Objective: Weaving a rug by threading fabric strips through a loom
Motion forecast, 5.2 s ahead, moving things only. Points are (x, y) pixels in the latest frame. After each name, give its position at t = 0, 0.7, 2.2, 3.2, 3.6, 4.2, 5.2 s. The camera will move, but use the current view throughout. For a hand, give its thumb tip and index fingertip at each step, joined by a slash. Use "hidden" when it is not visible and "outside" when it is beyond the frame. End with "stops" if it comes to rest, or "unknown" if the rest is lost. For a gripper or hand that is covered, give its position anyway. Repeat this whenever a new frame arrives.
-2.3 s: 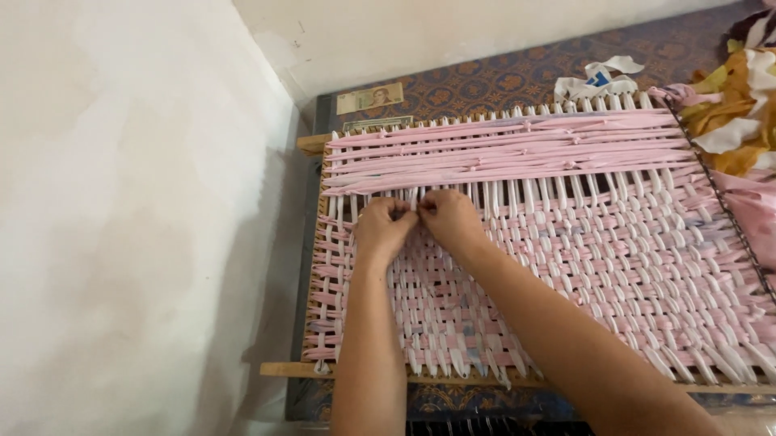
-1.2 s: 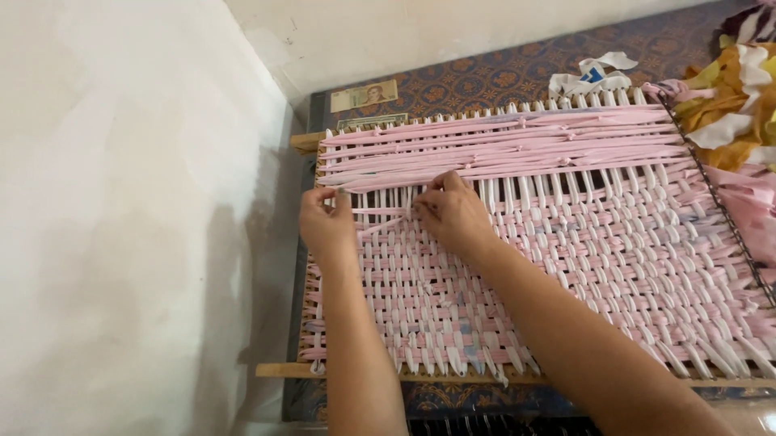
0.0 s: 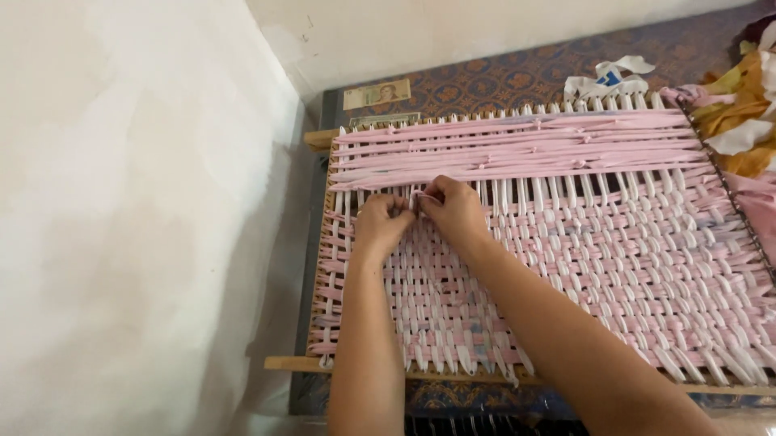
pink fabric strip: (416, 208) (400, 202) (409, 207) (387, 217) (379, 193) (393, 197) (372, 186)
left hand: (411, 217)/(410, 213) (371, 190)/(373, 189) (402, 214)/(405, 212) (351, 214)/(357, 217) (371, 205)/(372, 193) (391, 206)/(386, 204) (355, 205)/(354, 194)
right hand: (422, 203)/(427, 200) (443, 192)/(436, 177) (418, 208)/(414, 203) (420, 215)/(420, 210) (397, 210)/(390, 197) (401, 201)/(403, 194) (405, 193)/(393, 179)

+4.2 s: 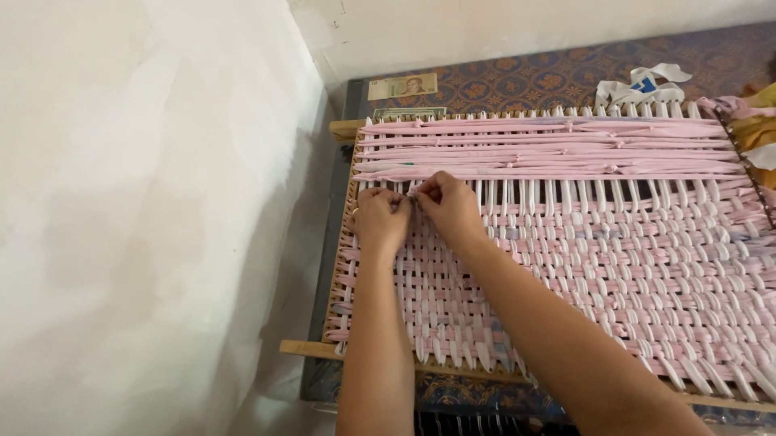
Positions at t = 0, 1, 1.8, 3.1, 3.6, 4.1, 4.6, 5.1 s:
pink fabric strip: (412, 195) (393, 182) (375, 180) (377, 186) (377, 193) (364, 186) (364, 186) (374, 189)
left hand: (410, 204)/(404, 201) (375, 200)/(375, 189) (365, 180)/(360, 165) (372, 193)/(370, 187) (352, 195)/(351, 200) (351, 189)/(346, 192) (349, 201)/(354, 199) (356, 198)/(357, 197)
right hand: (421, 199)/(422, 192) (426, 191)/(415, 176) (387, 203)/(380, 196) (383, 198)/(374, 195) (391, 188)/(378, 180) (375, 197)/(373, 189) (361, 186)/(365, 189) (379, 192)/(384, 189)

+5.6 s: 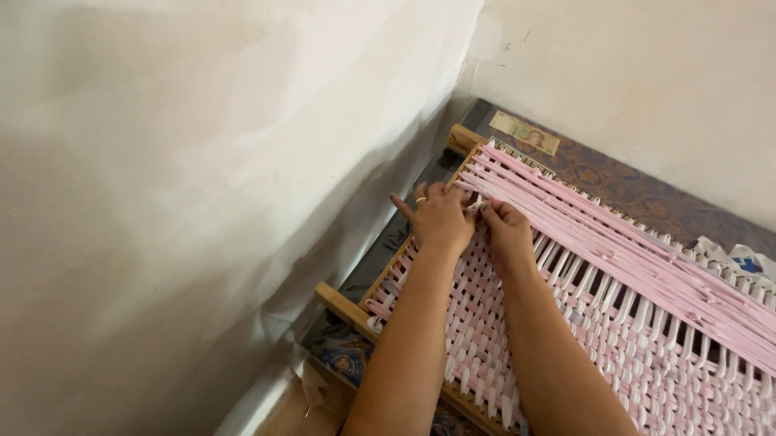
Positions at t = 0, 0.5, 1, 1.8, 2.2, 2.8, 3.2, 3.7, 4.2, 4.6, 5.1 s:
pink fabric strip: (478, 207) (466, 213) (461, 197) (461, 199) (464, 199) (463, 198) (462, 195) (452, 201) (453, 207) (459, 202) (463, 229)
left hand: (468, 211)/(465, 208) (444, 198)/(438, 195) (452, 194)/(446, 193) (450, 200)/(450, 199) (454, 200)/(452, 204) (458, 198)/(454, 202) (460, 197)/(456, 200) (453, 185)/(440, 189) (449, 195)/(427, 200) (449, 196)/(459, 184) (457, 220)/(465, 217)
right hand: (485, 208)/(481, 207) (475, 216)/(479, 214) (464, 211)/(464, 203) (462, 203)/(464, 202) (465, 200)/(470, 199) (464, 200)/(465, 196) (466, 197)/(464, 194) (550, 224)/(545, 212) outside outside outside

